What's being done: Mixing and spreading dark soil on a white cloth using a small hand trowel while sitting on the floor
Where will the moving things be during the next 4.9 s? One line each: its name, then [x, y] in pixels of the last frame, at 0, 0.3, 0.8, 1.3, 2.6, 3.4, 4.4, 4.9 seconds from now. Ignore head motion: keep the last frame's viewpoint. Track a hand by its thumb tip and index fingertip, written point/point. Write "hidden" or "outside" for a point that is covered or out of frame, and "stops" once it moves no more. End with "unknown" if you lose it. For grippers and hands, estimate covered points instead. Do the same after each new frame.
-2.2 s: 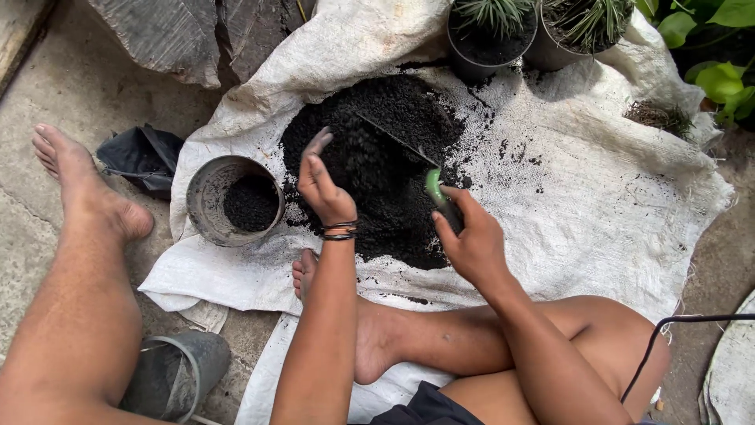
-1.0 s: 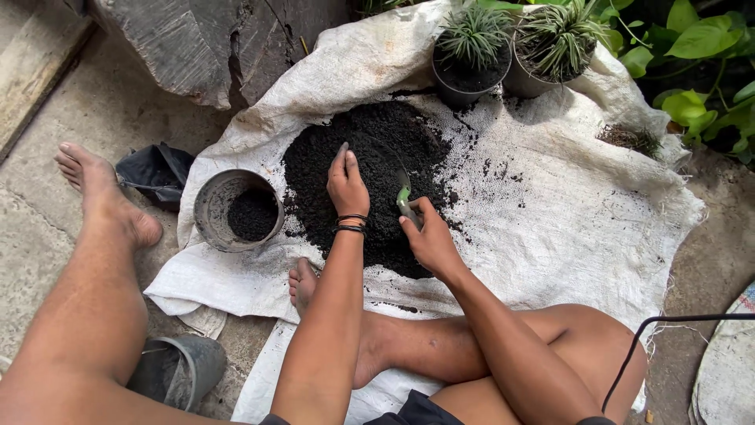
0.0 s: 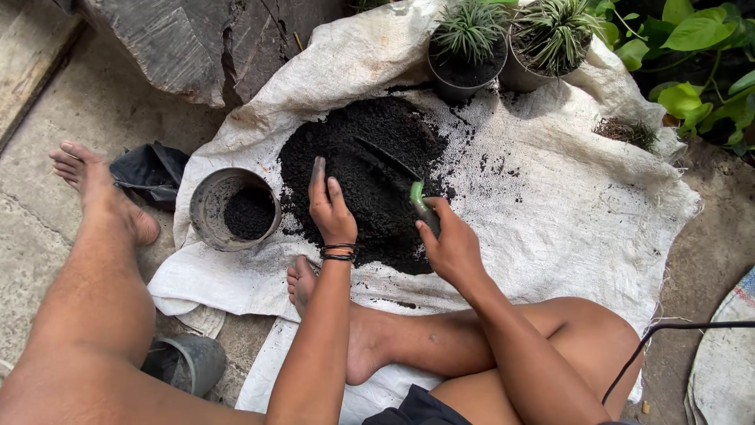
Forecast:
hand trowel with green handle: [406, 176] [417, 163] [389, 190] [407, 178] [377, 225] [393, 195] [397, 193] [400, 193]
left hand: [331, 180]/[324, 159] [344, 188]/[334, 168] [344, 171]/[335, 162] [327, 202]/[320, 184] [315, 214]/[320, 193] [321, 212]/[324, 195] [337, 168]/[332, 147] [356, 167]/[342, 158]
right hand: [420, 227]/[422, 205] [433, 205]/[432, 201] [392, 230]/[386, 233] [433, 226]/[439, 207] [415, 236]/[417, 232] [416, 235]/[411, 242] [395, 240]/[401, 231] [397, 227]/[393, 229]

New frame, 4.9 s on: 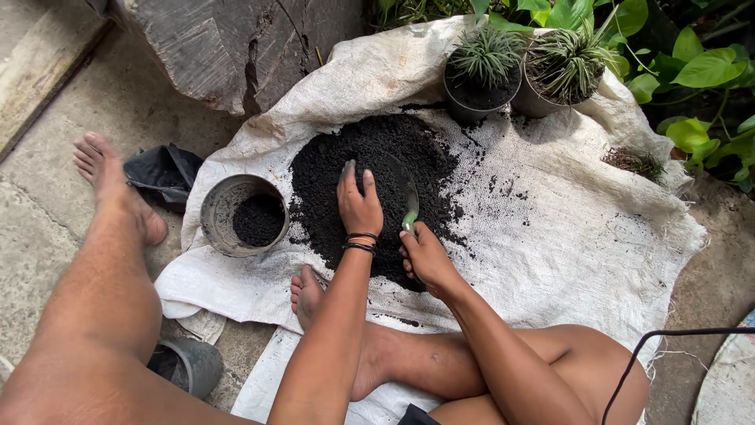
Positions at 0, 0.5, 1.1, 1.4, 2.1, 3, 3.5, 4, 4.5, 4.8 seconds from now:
hand trowel with green handle: [409, 201] [422, 194] [407, 189] [434, 178] [421, 150] [411, 197] [424, 215] [421, 178] [403, 206] [423, 177]
left hand: [368, 173]/[354, 163] [364, 143]/[366, 141] [361, 157]/[357, 145] [327, 162]/[329, 147] [360, 194]/[338, 177] [362, 176]/[349, 162] [352, 182]/[343, 169] [321, 172]/[332, 157] [363, 174]/[352, 161] [332, 158]/[337, 149]
right hand: [405, 233]/[400, 236] [422, 235]/[424, 234] [407, 225]/[406, 226] [439, 222]/[445, 218] [428, 187]/[435, 177] [410, 231]/[414, 227] [414, 252]/[415, 252] [424, 224]/[432, 214] [399, 236]/[392, 241] [430, 223]/[440, 212]

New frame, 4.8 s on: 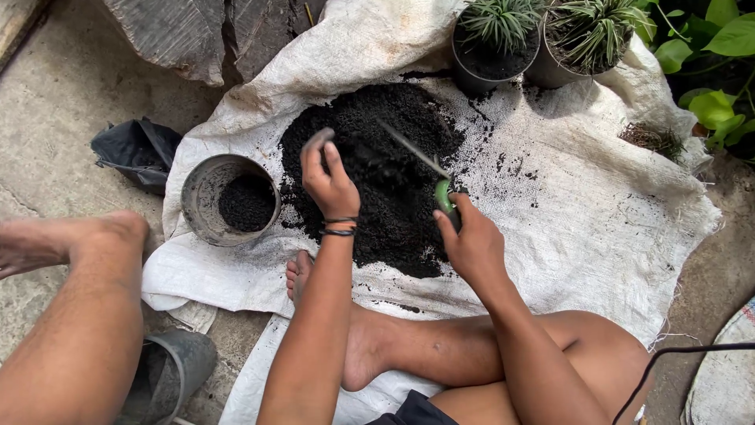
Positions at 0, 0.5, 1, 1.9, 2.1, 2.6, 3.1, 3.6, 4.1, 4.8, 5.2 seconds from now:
hand trowel with green handle: [429, 164] [426, 171] [409, 164] [437, 180] [435, 203] [428, 189] [437, 210] [446, 229] [436, 208] [422, 192] [417, 185]
left hand: [329, 144]/[334, 133] [336, 139]/[360, 148] [340, 144]/[343, 127] [344, 178]/[347, 157] [346, 170]/[332, 156] [361, 178]/[348, 166] [417, 224]/[398, 193] [448, 270]/[424, 219] [379, 242]/[370, 213] [334, 226]/[331, 206] [333, 221]/[332, 202]
right hand: [436, 215]/[447, 202] [440, 212]/[443, 198] [411, 211]/[413, 202] [438, 233]/[447, 219] [426, 241]/[424, 240] [429, 238]/[436, 227] [446, 253]/[455, 238] [458, 271]/[466, 255] [451, 248]/[460, 240] [438, 236]/[445, 227] [432, 227]/[439, 223]

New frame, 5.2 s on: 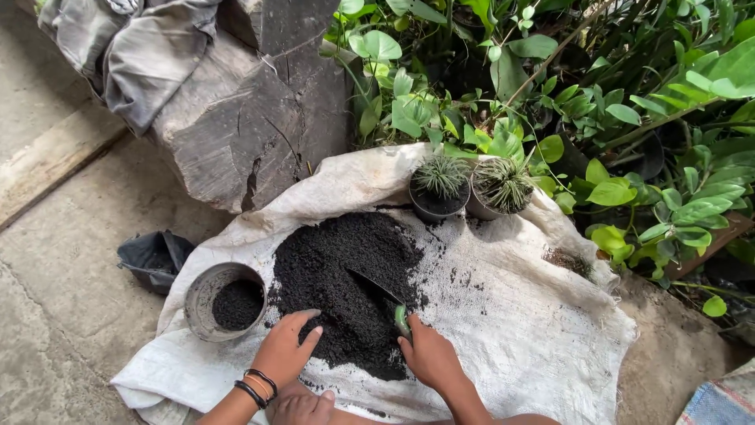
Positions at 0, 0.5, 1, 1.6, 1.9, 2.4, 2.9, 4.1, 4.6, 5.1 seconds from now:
hand trowel with green handle: [390, 300] [418, 280] [381, 289] [401, 305] [384, 303] [414, 288] [388, 295] [375, 307] stops
left hand: [316, 332]/[316, 314] [331, 295]/[320, 272] [334, 271]/[332, 255] [347, 253]/[342, 237] [351, 279]/[347, 262] [321, 289]/[304, 273] [340, 279]/[333, 254] [294, 299]/[300, 285] [299, 309]/[304, 296] [301, 313]/[306, 298]
right hand: [404, 339]/[410, 335] [422, 316]/[425, 311] [380, 328]/[383, 322] [400, 344]/[406, 346] [381, 338]/[386, 341] [413, 326]/[420, 321] [386, 331]/[390, 322] [400, 333]/[403, 327] [397, 335]/[397, 342] [395, 332]/[394, 340]

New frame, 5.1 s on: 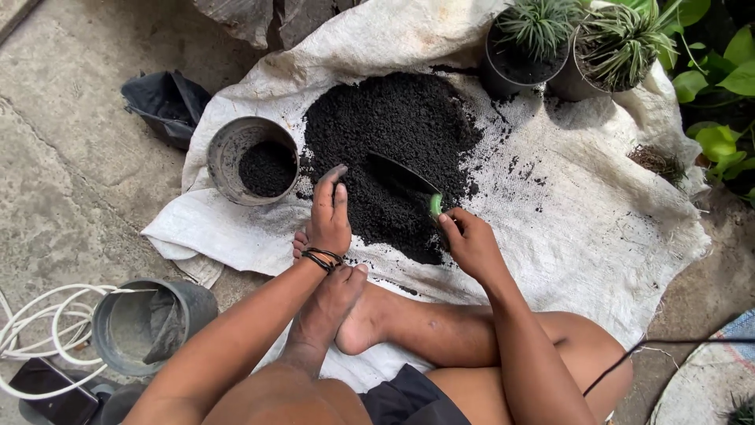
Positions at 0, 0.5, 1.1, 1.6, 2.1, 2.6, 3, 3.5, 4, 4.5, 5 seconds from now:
hand trowel with green handle: [420, 188] [418, 190] [416, 198] [417, 197] [450, 171] [460, 192] [426, 193] [469, 218] [443, 208] [430, 208] [449, 153]
left hand: [339, 185]/[345, 168] [339, 186]/[337, 164] [333, 186]/[331, 165] [335, 185]/[333, 163] [339, 185]/[337, 165] [347, 183]/[335, 162] [402, 170]/[378, 140] [349, 165]/[335, 148] [359, 171]/[346, 149] [354, 167]/[345, 146] [349, 179]/[341, 155]
right hand: [442, 221]/[438, 227] [444, 221]/[438, 237] [443, 227]/[447, 242] [446, 225]/[446, 235] [459, 206]/[450, 216] [470, 229]/[466, 242] [428, 223]/[425, 240] [485, 251]/[487, 263] [456, 227]/[458, 246] [442, 224]/[441, 226] [458, 195]/[469, 182]

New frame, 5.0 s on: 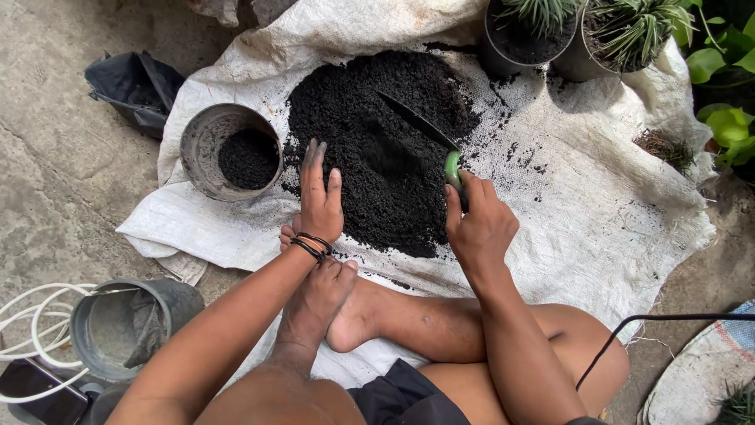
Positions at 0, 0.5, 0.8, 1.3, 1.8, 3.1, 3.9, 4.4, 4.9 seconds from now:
hand trowel with green handle: [439, 141] [436, 153] [431, 148] [415, 80] [431, 99] [432, 169] [436, 162] [399, 251] [401, 247]
left hand: [333, 170]/[325, 144] [341, 178]/[330, 153] [344, 175]/[332, 150] [352, 183]/[337, 156] [350, 181]/[335, 155] [361, 146]/[342, 123] [330, 164]/[337, 153] [308, 169]/[324, 154] [309, 170]/[325, 155]
right hand: [449, 185]/[461, 172] [443, 199]/[452, 193] [426, 190]/[434, 185] [436, 113]/[436, 103] [456, 133]/[458, 121] [429, 216]/[430, 208] [454, 207]/[457, 195] [431, 254]/[426, 241] [431, 245]/[426, 235]

